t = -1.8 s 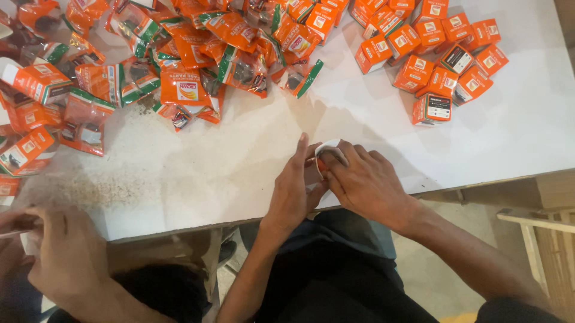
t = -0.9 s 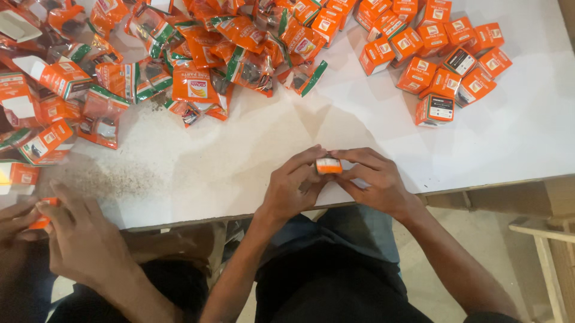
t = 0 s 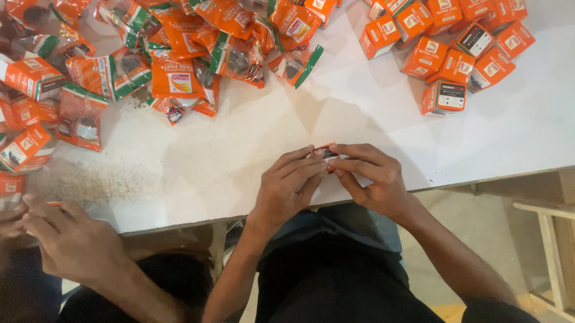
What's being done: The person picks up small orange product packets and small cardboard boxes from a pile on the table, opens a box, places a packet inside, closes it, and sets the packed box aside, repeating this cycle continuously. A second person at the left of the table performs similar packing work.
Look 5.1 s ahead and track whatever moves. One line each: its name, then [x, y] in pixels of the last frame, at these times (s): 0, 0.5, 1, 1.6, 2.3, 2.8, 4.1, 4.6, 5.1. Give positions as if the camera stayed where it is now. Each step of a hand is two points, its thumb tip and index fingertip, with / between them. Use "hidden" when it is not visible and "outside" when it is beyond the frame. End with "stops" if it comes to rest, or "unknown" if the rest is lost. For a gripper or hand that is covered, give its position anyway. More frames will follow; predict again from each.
small orange cardboard box: [325, 158] [327, 162] [331, 165] [333, 163] [334, 163] [333, 165] [330, 169] [339, 161] [377, 59]
orange and green plastic packet: [296, 66] [296, 66] [296, 66] [296, 66] [296, 66] [296, 66] [296, 66] [296, 66] [332, 126]
left hand: [324, 171]/[324, 161] [327, 181]/[330, 173] [328, 181]/[313, 143] [327, 182]/[325, 162] [331, 183]/[324, 154] [327, 189]/[323, 158] [322, 187]/[321, 179] [314, 167]/[320, 159] [328, 123]/[330, 114]
right hand: [337, 167]/[332, 161] [341, 181]/[332, 172] [329, 181]/[326, 153] [339, 150]/[334, 142] [342, 181]/[343, 152] [339, 192]/[331, 161] [337, 181]/[334, 173] [337, 172]/[338, 164] [328, 142]/[329, 109]

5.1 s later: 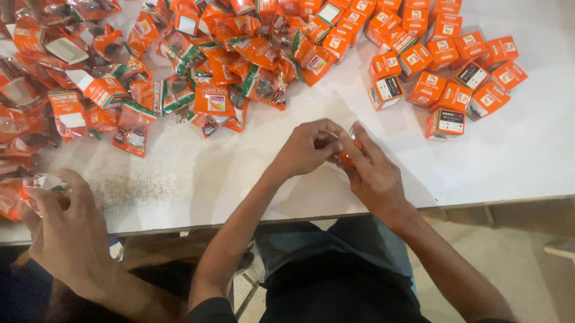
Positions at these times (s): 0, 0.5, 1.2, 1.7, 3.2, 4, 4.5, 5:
small orange cardboard box: hidden hidden [328, 51] [328, 174] [340, 178] [340, 174] [339, 166] [336, 166]
orange and green plastic packet: [344, 146] [349, 162] [354, 163] [344, 170] [336, 179] [340, 172] [337, 169] hidden
left hand: [342, 147]/[345, 140] outside [332, 72]/[327, 26] [341, 195]/[333, 157] [345, 194]/[337, 160] [339, 192]/[329, 155] [335, 178]/[322, 157] [335, 179]/[336, 169]
right hand: [342, 164]/[343, 134] [358, 174]/[347, 164] [349, 164]/[347, 156] [353, 174]/[358, 166] [351, 177]/[342, 166] [336, 215]/[334, 172] [348, 185]/[359, 147] [343, 182]/[342, 174]

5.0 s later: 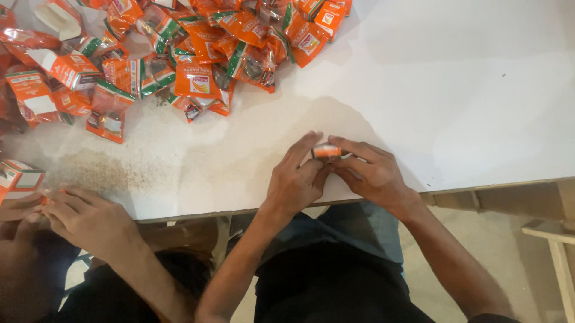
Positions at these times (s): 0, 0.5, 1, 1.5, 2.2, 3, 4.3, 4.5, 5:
small orange cardboard box: [328, 153] [328, 156] [325, 152] [324, 152] [370, 82] outside stops
small orange cardboard box: hidden hidden hidden hidden hidden outside [337, 152] [341, 152] [328, 149]
orange and green plastic packet: [252, 66] [252, 66] [252, 66] [252, 66] [254, 67] [341, 149] [337, 150] [338, 150] [327, 154]
left hand: [327, 166]/[328, 155] [323, 178]/[330, 156] [322, 175]/[325, 161] [322, 188]/[322, 174] [263, 98]/[273, 72] outside [345, 175]/[338, 121] [346, 173]/[339, 126] [329, 165]/[317, 143]
right hand: [335, 169]/[334, 161] [333, 171]/[327, 146] [335, 167]/[329, 156] [340, 174]/[333, 165] [375, 107]/[366, 89] [346, 149]/[337, 147] [339, 175]/[337, 146] [338, 188]/[342, 149] [335, 172]/[338, 147]

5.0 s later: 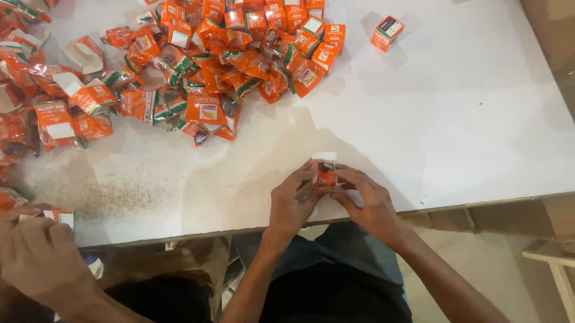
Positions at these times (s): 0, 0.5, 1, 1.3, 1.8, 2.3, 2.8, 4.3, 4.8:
small orange cardboard box: [325, 172] [325, 180] [322, 181] [324, 187] [363, 104] [365, 41] stops
bunch of orange packets: [238, 78] [238, 78] [238, 78] [238, 78] [225, 75] [225, 76] [263, 122] [290, 105] [296, 119]
bunch of open orange boxes and packets: hidden hidden hidden hidden hidden [148, 40] [148, 40] [176, 47] [227, 72]
left hand: [327, 188]/[315, 167] [325, 192]/[318, 188] [322, 200]/[323, 188] [325, 211]/[327, 202] [238, 132]/[187, 77] [235, 125]/[198, 73] [230, 114]/[187, 78] [188, 41]/[153, 16] [250, 78]/[234, 41]
right hand: [332, 194]/[334, 171] [331, 193]/[333, 184] [330, 196]/[326, 183] [335, 207]/[328, 197] [362, 134]/[362, 109] [227, 103]/[227, 57] [307, 139]/[314, 104] [303, 149]/[316, 107] [298, 135]/[310, 97]

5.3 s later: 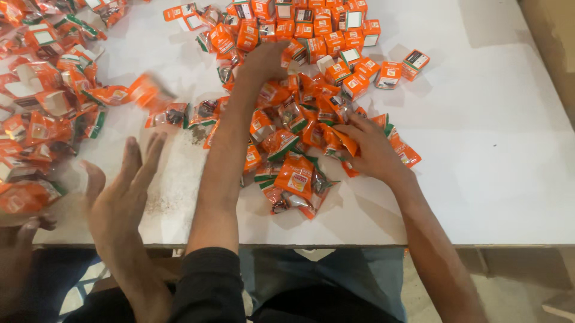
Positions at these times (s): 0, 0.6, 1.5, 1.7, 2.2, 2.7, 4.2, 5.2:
small orange cardboard box: [289, 54] [349, 159] [345, 207] [348, 216] [376, 207] [408, 278] [352, 217] [347, 206]
orange and green plastic packet: hidden [389, 116] [365, 219] [371, 221] [498, 226] [491, 218] [355, 221] [348, 208]
left hand: [292, 72]/[298, 34] [345, 186]/[341, 140] [354, 231]/[352, 197] [357, 237]/[354, 200] [350, 198]/[407, 200] [419, 314]/[414, 260] [359, 241]/[350, 205] [348, 226]/[332, 198]
right hand: [340, 155]/[339, 128] [403, 113]/[397, 108] [365, 223]/[373, 224] [370, 225]/[383, 222] [497, 228]/[510, 229] [494, 218]/[506, 217] [362, 233]/[359, 210] [347, 231]/[363, 194]

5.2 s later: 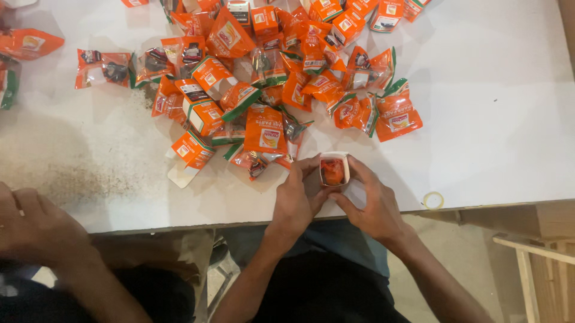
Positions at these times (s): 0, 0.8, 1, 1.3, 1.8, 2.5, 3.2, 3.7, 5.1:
small orange cardboard box: [333, 170] [332, 182] [332, 183] [329, 178] [329, 184] [380, 130] [386, 127] stops
small orange cardboard box: [199, 107] [199, 107] [199, 107] [199, 107] [199, 107] [190, 96] [312, 175] [331, 170] [338, 172]
orange and green plastic packet: hidden hidden hidden hidden hidden hidden [343, 142] [357, 188] [339, 177]
left hand: [333, 189]/[316, 160] [326, 193]/[323, 178] [324, 194]/[326, 184] [325, 194]/[329, 181] [325, 202]/[324, 192] [224, 125]/[220, 108] [324, 194]/[311, 170] [343, 196]/[335, 164] [338, 199]/[333, 164]
right hand: [333, 195]/[350, 155] [341, 197]/[349, 192] [337, 196]/[337, 175] [336, 189]/[333, 178] [338, 199]/[332, 186] [381, 148]/[380, 127] [349, 149]/[355, 128] [354, 198]/[370, 172] [332, 210]/[345, 173]

